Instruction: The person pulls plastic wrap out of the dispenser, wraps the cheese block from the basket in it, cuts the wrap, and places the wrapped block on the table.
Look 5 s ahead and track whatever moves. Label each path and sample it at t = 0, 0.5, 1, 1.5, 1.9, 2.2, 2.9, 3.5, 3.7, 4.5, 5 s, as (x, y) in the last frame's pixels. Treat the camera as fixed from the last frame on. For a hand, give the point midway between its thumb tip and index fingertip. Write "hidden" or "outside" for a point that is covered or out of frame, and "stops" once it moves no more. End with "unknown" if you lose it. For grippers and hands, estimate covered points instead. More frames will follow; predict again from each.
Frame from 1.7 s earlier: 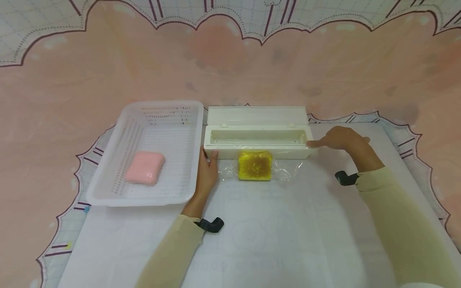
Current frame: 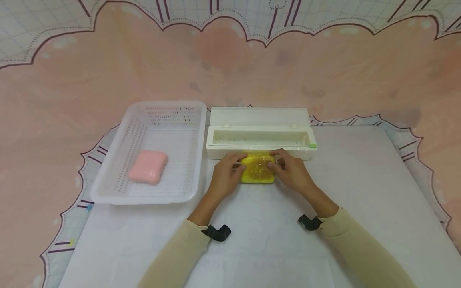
yellow cheese block in plastic wrap: (258, 169) (259, 188) (260, 192) (261, 192) (260, 193) (262, 194) (253, 192) (253, 188) (252, 188) (253, 188) (255, 195)
left hand: (241, 161) (242, 177) (243, 169) (246, 180) (243, 188) (245, 193) (240, 198) (236, 202) (238, 210) (245, 205) (244, 198)
right hand: (264, 160) (262, 177) (257, 170) (251, 179) (256, 177) (274, 178) (259, 188) (261, 199) (259, 213) (255, 208) (252, 199)

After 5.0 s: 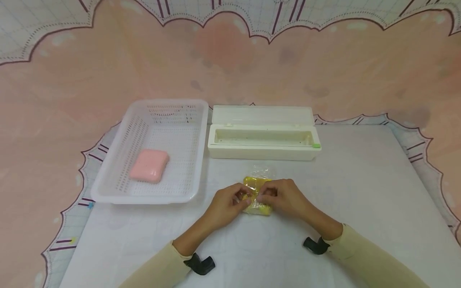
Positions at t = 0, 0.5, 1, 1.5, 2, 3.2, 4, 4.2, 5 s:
left hand: (246, 199) (247, 201) (246, 204) (252, 214) (246, 211) (239, 190) (241, 183) (242, 186) (251, 211)
right hand: (254, 200) (256, 197) (261, 201) (264, 204) (265, 206) (278, 207) (275, 207) (274, 207) (268, 219)

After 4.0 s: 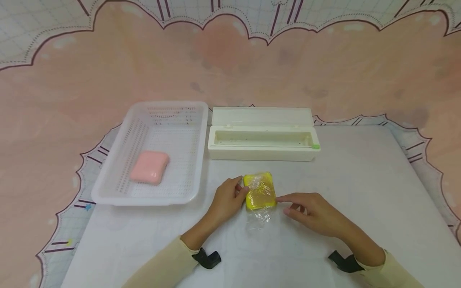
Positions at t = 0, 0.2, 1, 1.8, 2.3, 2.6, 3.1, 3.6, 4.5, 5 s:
yellow cheese block in plastic wrap: (260, 191) (260, 192) (262, 188) (261, 192) (261, 192) (259, 192) (261, 192) (261, 193) (259, 200) (263, 205)
left hand: (241, 184) (242, 186) (251, 211) (255, 201) (253, 202) (250, 197) (252, 200) (248, 206) (249, 190) (254, 193)
right hand: (275, 207) (274, 207) (268, 219) (261, 215) (258, 204) (257, 204) (264, 203) (266, 208) (262, 193) (261, 195)

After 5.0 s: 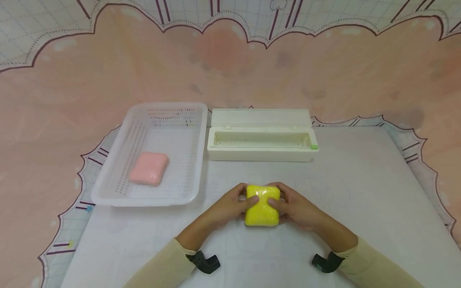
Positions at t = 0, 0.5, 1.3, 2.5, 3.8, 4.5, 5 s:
yellow cheese block in plastic wrap: (262, 206) (282, 193) (335, 176) (333, 175) stops
left hand: (253, 194) (267, 178) (326, 181) (319, 179) (228, 151) (228, 142) (225, 146)
right hand: (260, 195) (286, 179) (341, 164) (332, 165) (287, 146) (254, 145) (256, 146)

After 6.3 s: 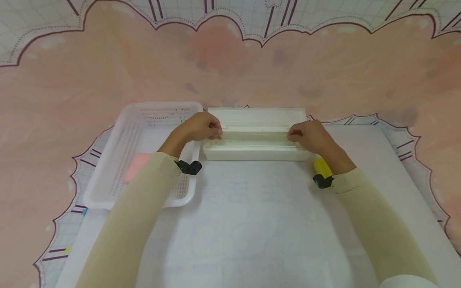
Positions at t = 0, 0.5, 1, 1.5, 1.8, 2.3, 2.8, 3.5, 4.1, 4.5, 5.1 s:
clear plastic wrap sheet: (255, 140) (255, 139) (258, 141) (258, 144) (258, 153) (259, 176) (257, 198) (255, 200) (255, 201) stops
left hand: (216, 134) (211, 133) (210, 136) (201, 145) (200, 159) (196, 196) (210, 231) (213, 232) (213, 236) (212, 227) (223, 212)
right hand: (283, 138) (289, 131) (297, 132) (300, 139) (305, 150) (316, 182) (293, 224) (282, 225) (288, 220) (292, 210) (280, 209)

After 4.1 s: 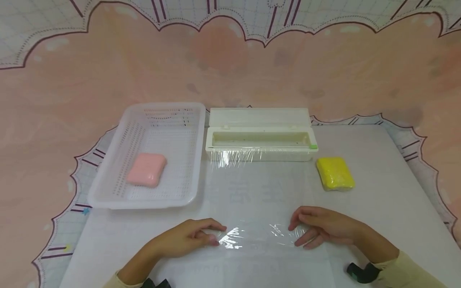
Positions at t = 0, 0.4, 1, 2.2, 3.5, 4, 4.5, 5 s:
pink cheese block: (147, 170) (147, 170) (147, 170) (147, 170) (147, 170) (150, 169) (158, 164) (176, 170)
left hand: (215, 236) (214, 227) (225, 213) (211, 224) (155, 157) (153, 159) (148, 154) (153, 164)
right hand: (291, 221) (295, 210) (283, 210) (286, 214) unknown

